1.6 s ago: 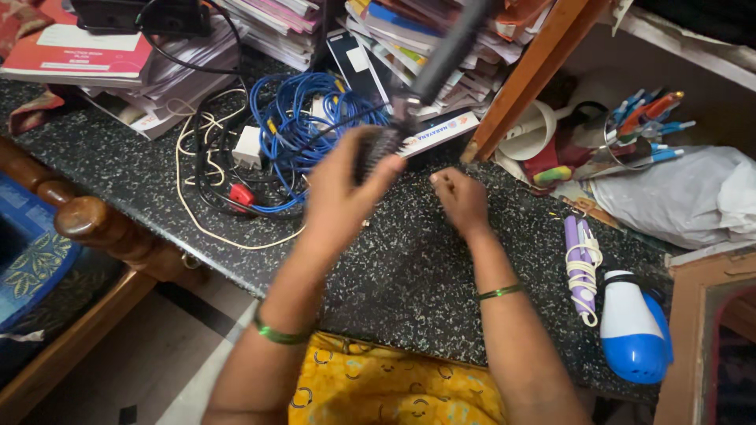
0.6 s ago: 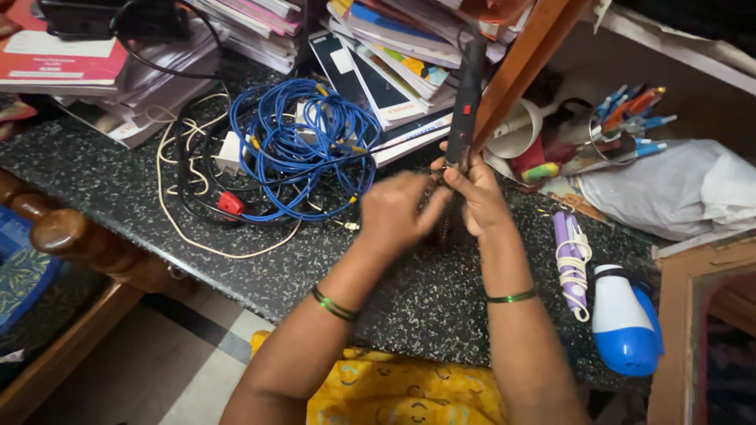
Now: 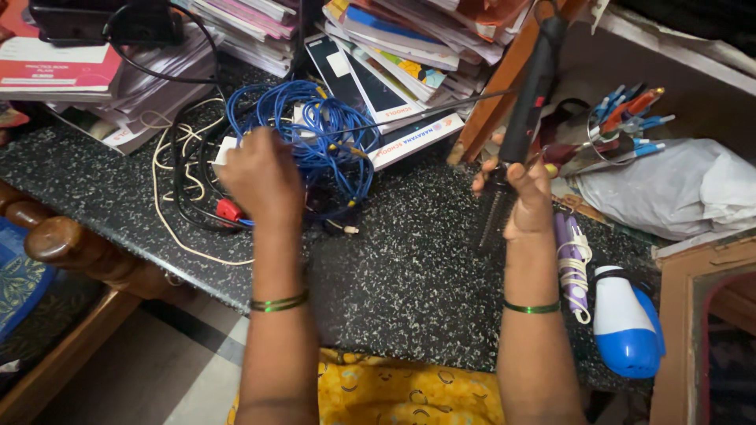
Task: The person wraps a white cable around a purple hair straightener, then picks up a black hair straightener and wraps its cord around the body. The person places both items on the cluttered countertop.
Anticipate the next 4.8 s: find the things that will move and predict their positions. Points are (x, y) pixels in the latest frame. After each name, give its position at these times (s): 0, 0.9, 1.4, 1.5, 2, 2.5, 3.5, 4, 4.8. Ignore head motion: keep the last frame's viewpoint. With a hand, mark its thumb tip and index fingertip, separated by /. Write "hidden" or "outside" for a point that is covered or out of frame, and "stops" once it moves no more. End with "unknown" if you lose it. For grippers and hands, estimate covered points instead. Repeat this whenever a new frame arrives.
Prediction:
black hair straightener brush with cord: (515, 144) (495, 146) (547, 147) (542, 147) (533, 146) (530, 145) (523, 147) (503, 149) (476, 154)
left hand: (285, 143)/(278, 143) (158, 50)/(169, 58) (223, 169)/(212, 160) (228, 182)/(219, 171) (236, 178)/(229, 168) (73, 48)/(78, 48) (212, 163)/(201, 168) (229, 142)/(218, 136) (254, 177)/(244, 177)
right hand: (518, 169)/(501, 140) (495, 174)/(480, 146) (526, 155)/(534, 138) (519, 157)/(529, 139) (508, 159)/(522, 140) (504, 159)/(513, 140) (498, 163)/(505, 144) (479, 169)/(485, 148) (455, 174)/(461, 154)

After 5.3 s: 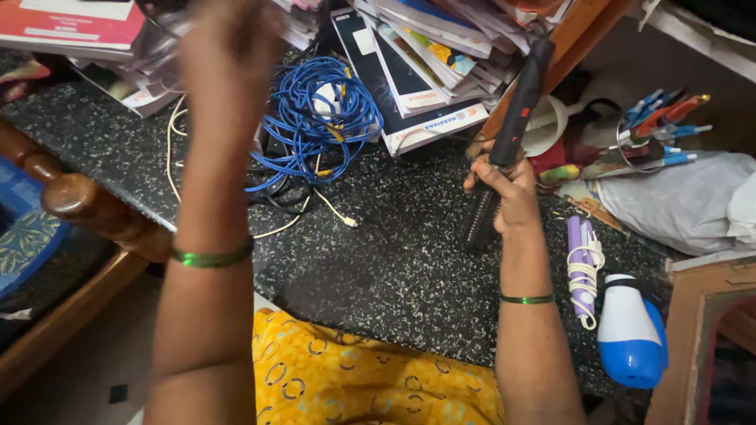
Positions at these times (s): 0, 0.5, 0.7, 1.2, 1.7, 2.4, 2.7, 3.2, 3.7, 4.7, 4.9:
black hair straightener brush with cord: (506, 148) (509, 145) (508, 147) (509, 145) (514, 145) (508, 133) (501, 144) (483, 160) (440, 137) (455, 170) (458, 166)
left hand: (272, 35)/(262, 25) (410, 347)/(419, 333) (418, 403)/(433, 386) (454, 387)/(463, 356) outside (482, 200)/(471, 146) (475, 183)/(471, 180) (490, 183)/(488, 144) (445, 154)/(444, 116) (471, 190)/(454, 160) (462, 184)/(460, 149)
right hand: (479, 166)/(487, 147) (482, 166)/(492, 145) (482, 166)/(490, 145) (483, 164)/(491, 143) (492, 165)/(494, 144) (528, 171)/(502, 135) (572, 153)/(559, 135) (498, 165)/(495, 139) (568, 159)/(562, 152) (563, 153)/(558, 154) (562, 151)/(565, 145)

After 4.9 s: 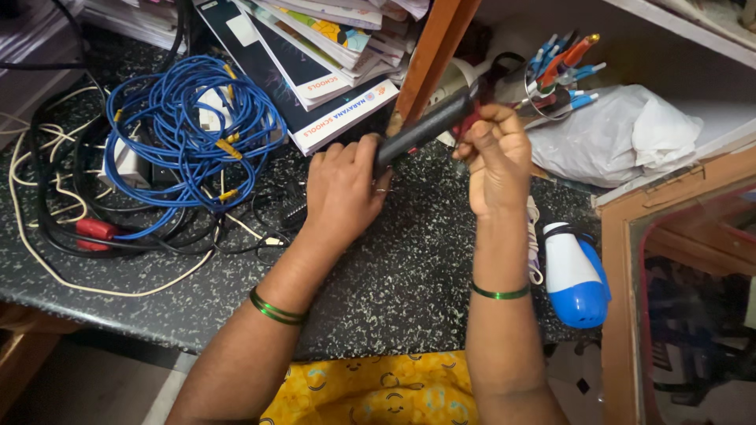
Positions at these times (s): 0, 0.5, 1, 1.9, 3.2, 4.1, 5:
black hair straightener brush with cord: (378, 158) (379, 156) (376, 175) (371, 198) (336, 149) (352, 200) (339, 199)
left hand: (387, 176)/(375, 139) (413, 178)/(377, 134) (407, 185)/(390, 146) (419, 210)/(389, 195) (360, 152)/(345, 111) (385, 216)/(389, 185) (369, 192)/(368, 179)
right hand: (479, 122)/(481, 114) (476, 125)/(480, 125) (453, 137)/(473, 121) (485, 159)/(489, 151) (380, 192)/(355, 167) (431, 154)/(431, 156) (428, 171)/(431, 166)

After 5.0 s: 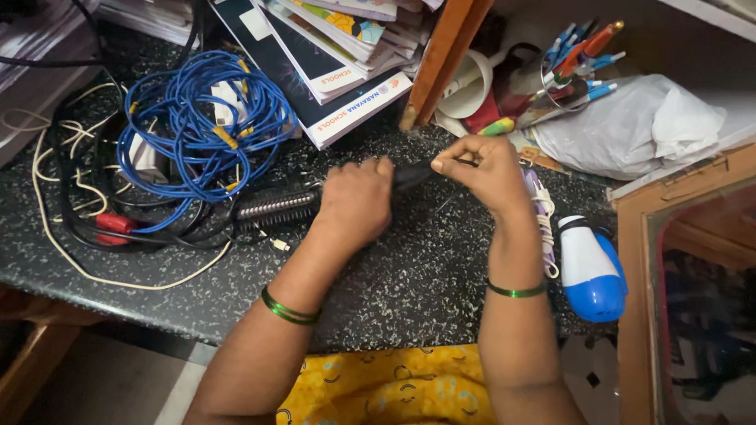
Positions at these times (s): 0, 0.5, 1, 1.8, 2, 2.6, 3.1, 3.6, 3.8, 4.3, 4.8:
black hair straightener brush with cord: (348, 194) (328, 180) (347, 200) (344, 210) (345, 218) (342, 200) (348, 190) (287, 134) (274, 128) (254, 136) (217, 142)
left hand: (379, 186)/(378, 173) (358, 176)/(351, 161) (401, 200)/(373, 192) (406, 222)/(393, 191) (405, 230)/(393, 209) (382, 218)/(380, 193) (396, 214)/(390, 179) (305, 157)/(292, 108) (291, 147)/(272, 100) (275, 152)/(254, 116) (231, 169)/(217, 123)
right hand: (438, 165)/(441, 160) (386, 199)/(383, 202) (397, 204)/(405, 197) (427, 180)/(431, 176) (432, 185)/(446, 185) (471, 138)/(480, 128) (587, 117)/(568, 113) (552, 116)/(631, 91) (484, 145)/(509, 96) (335, 220)/(341, 208) (344, 207)/(355, 191)

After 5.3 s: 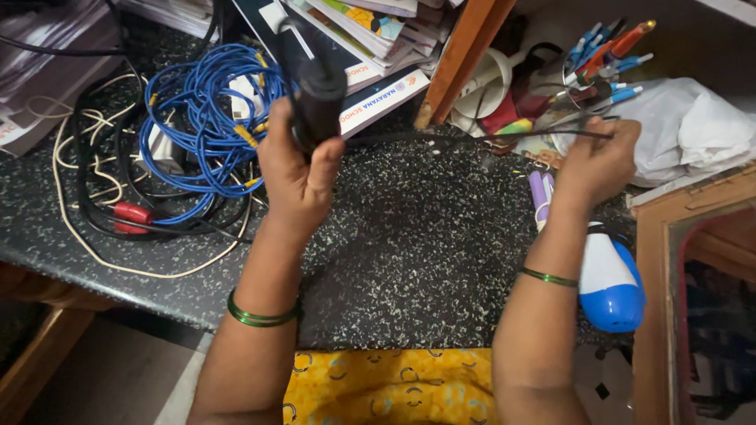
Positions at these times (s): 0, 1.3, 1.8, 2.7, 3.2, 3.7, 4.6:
black hair straightener brush with cord: (314, 130) (354, 222) (339, 191) (340, 204) (339, 203) (358, 247) (356, 229)
left hand: (339, 134)/(313, 108) (418, 253)/(411, 227) (401, 184)/(381, 166) (411, 202)/(391, 184) (408, 205)/(380, 195) (428, 280)/(397, 275) (417, 232)/(402, 232)
right hand: (587, 123)/(603, 125) (438, 204)/(443, 202) (418, 208)/(410, 218) (449, 181)/(450, 194) (418, 213)/(412, 212) (417, 213)/(422, 216) (421, 232)/(417, 227)

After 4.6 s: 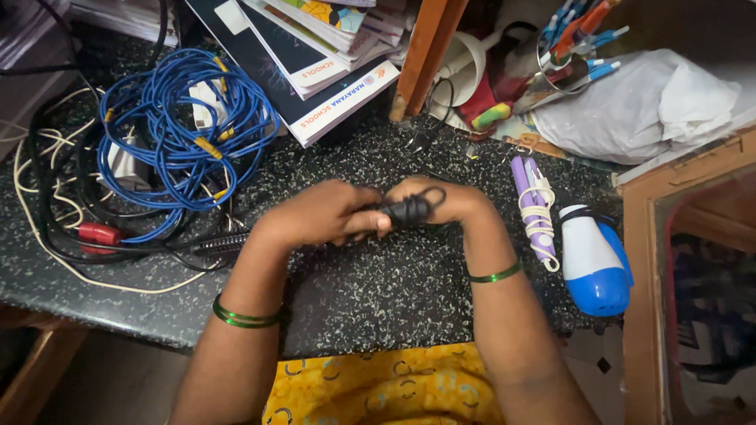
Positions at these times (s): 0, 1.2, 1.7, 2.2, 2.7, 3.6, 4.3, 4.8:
black hair straightener brush with cord: (325, 228) (306, 203) (318, 202) (343, 154) (327, 135) (360, 236) (336, 172) (335, 149)
left hand: (387, 225)/(374, 227) (364, 201)/(349, 163) (372, 182)/(352, 117) (356, 185)/(375, 126) (354, 142)/(345, 96) (380, 257)/(403, 227) (364, 173)/(358, 146) (357, 158)/(343, 123)
right hand: (397, 223)/(393, 219) (369, 215)/(372, 223) (377, 211)/(364, 161) (406, 140)/(405, 128) (413, 141)/(401, 134) (409, 214)/(405, 205) (388, 176)/(382, 164) (370, 181)/(364, 191)

